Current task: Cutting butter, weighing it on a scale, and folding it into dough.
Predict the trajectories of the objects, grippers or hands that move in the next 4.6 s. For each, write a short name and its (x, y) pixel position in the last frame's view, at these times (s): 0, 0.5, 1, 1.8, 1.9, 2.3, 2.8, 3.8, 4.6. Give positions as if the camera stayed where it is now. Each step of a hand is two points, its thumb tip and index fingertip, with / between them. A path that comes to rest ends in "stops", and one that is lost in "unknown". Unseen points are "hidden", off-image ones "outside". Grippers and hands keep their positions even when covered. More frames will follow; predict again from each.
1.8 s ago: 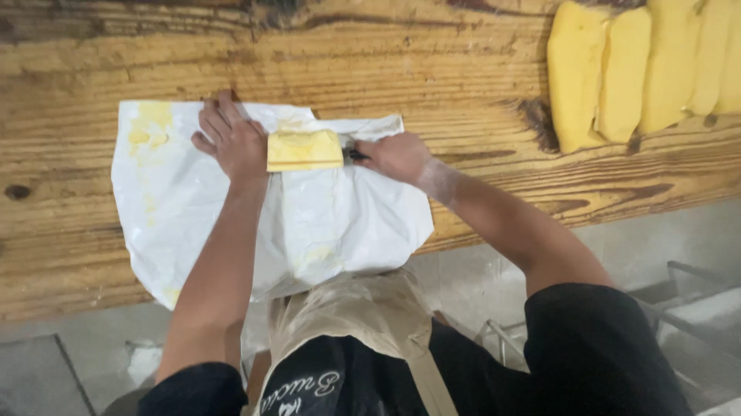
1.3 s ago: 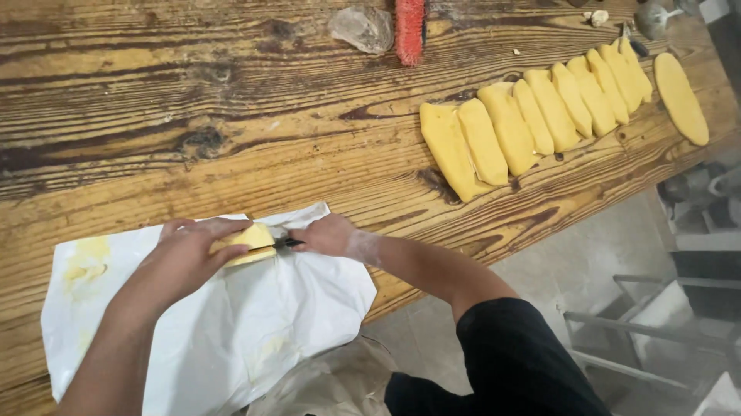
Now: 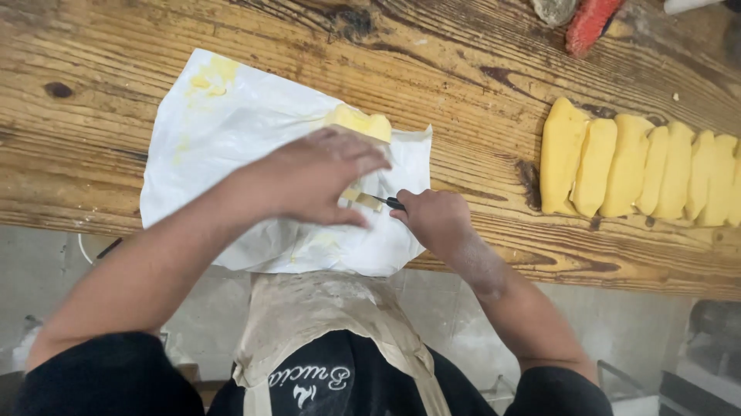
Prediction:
black-handled knife: (380, 199) (351, 182) (393, 124) (385, 131) (385, 131) (381, 135) (384, 144) (389, 159) hidden
butter slice: (360, 199) (278, 188) (240, 180) stops
butter slice: hidden hidden hidden hidden hidden hidden (363, 138) (363, 138) (360, 155)
left hand: (367, 233)/(384, 169) (249, 191)/(252, 167) (233, 63)/(227, 42) (314, 43)/(310, 45) (310, 44)/(308, 38) (313, 59)/(309, 38) (313, 73)/(312, 53) (313, 90)/(300, 73) (369, 103)/(371, 94)
right hand: (396, 211)/(411, 212) (384, 205)/(385, 195) (429, 152)/(433, 136) (410, 148)/(425, 139) (409, 149)/(425, 137) (404, 153)/(418, 141) (396, 157)/(410, 147) (386, 162)/(400, 156) (391, 169)/(389, 153)

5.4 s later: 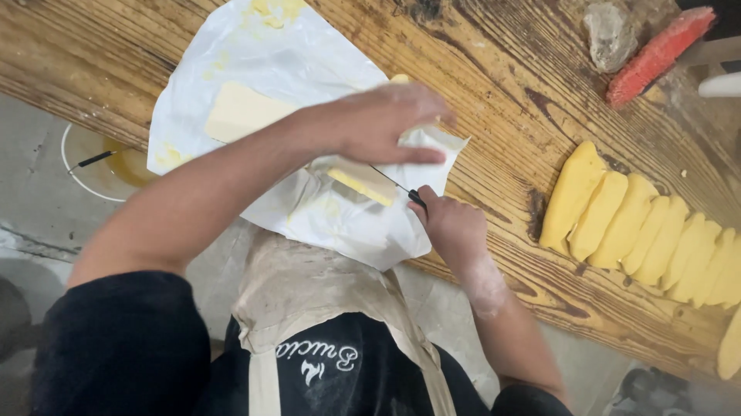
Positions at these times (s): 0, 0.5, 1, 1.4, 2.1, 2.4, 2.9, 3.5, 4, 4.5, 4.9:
black-handled knife: (399, 187) (377, 214) (468, 184) (469, 195) (469, 195) (469, 195) (469, 195) hidden hidden hidden hidden
butter slice: (251, 116) (251, 116) (251, 116) (251, 116) (277, 129) (254, 97) (53, 291) outside outside outside outside
butter slice: (361, 184) (310, 213) (324, 185) (405, 235) (390, 244) (392, 237) (397, 225) (297, 338) outside outside outside
left hand: (436, 173)/(448, 121) (298, 220)/(320, 203) (297, 171)/(302, 149) (360, 206)/(376, 157) (293, 171)/(323, 142) (268, 139)/(275, 71) outside outside outside outside outside
right hand: (411, 204)/(429, 204) (401, 247)/(403, 231) (450, 217)/(480, 211) (425, 234)/(417, 214) (411, 244)/(409, 233) (414, 233)/(411, 221) (415, 204)/(399, 205) (291, 327)/(298, 329) outside outside outside

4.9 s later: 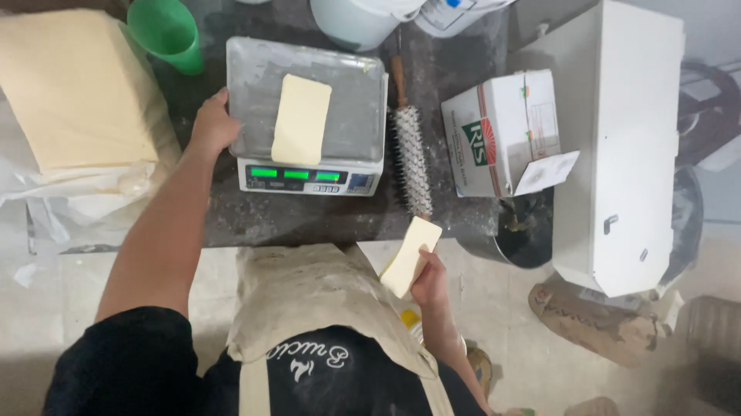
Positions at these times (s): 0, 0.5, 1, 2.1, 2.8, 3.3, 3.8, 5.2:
butter slice: (301, 119) (301, 119) (307, 115) (292, 116) (292, 116) (291, 109) (309, 112) outside
butter slice: (411, 257) (409, 217) (409, 221) (330, 110) (330, 110) (327, 111) (344, 105) outside
left hand: (235, 120)/(227, 89) (300, 121)/(256, 98) (328, 153)/(288, 91) (177, 234)/(169, 227) (240, 153)/(239, 151) (300, 108)/(278, 115) (316, 112)/(311, 106) outside
right hand: (420, 248)/(420, 237) (421, 214)/(418, 200) (422, 218)/(420, 207) (394, 113)/(391, 109) (381, 159)/(382, 151) (334, 118)/(347, 126) (357, 112)/(360, 120) outside

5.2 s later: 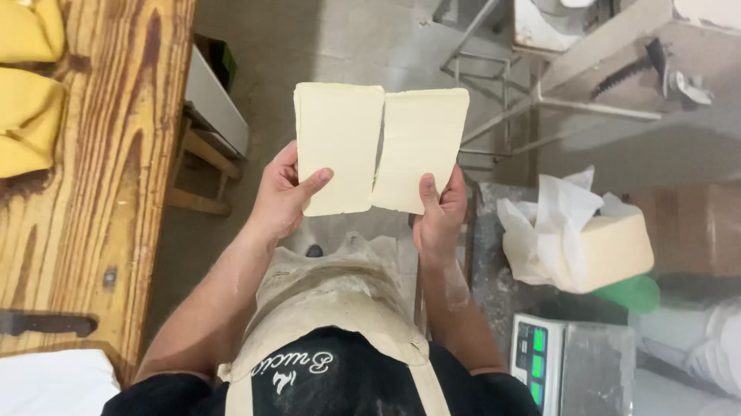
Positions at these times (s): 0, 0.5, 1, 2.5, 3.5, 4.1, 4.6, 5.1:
butter slice: (338, 148) outside outside outside stops
butter slice: (421, 149) outside outside outside stops
left hand: (334, 169)/(326, 142) outside outside outside outside outside outside outside
right hand: (430, 171)/(440, 151) outside outside outside outside outside outside outside

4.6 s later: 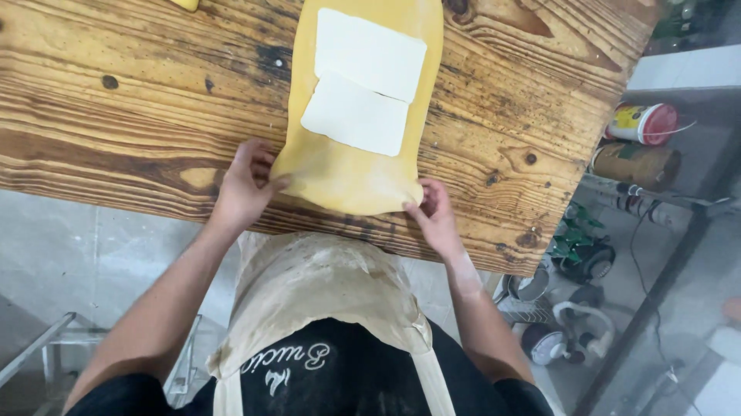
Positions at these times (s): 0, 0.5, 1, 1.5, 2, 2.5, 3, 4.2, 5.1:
yellow dough sheet: (361, 95) (363, 91) (365, 73) (370, 68) (368, 59) (363, 84) stops
left hand: (288, 184)/(267, 147) (295, 151)/(300, 160) (284, 91)/(291, 77) (337, 2)/outside outside (279, 69)/(285, 64) (354, 83)/(345, 75) (314, 121)/(307, 81) (367, 82)/(361, 58)
right hand: (402, 205)/(418, 180) (423, 167)/(418, 166) (423, 135)/(444, 110) (439, 38)/(466, 10) (470, 9)/outside (450, 130)/(438, 124) (395, 91)/(400, 86) (422, 128)/(418, 110) (379, 85)/(388, 75)

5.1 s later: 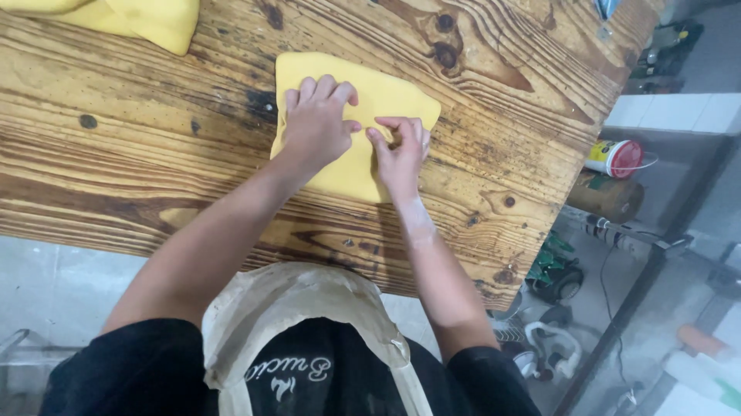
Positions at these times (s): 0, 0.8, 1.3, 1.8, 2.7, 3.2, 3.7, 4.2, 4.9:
yellow dough sheet: (353, 127) (356, 126) (363, 131) (318, 112) (318, 112) hidden hidden hidden hidden
left hand: (356, 128)/(351, 106) (328, 97)/(294, 85) (320, 110)/(302, 92) (317, 248)/(295, 209) outside outside outside outside unknown
right hand: (367, 131)/(377, 123) (412, 116)/(414, 129) (419, 127)/(428, 124) (315, 39)/outside (154, 209)/(175, 172) outside outside unknown

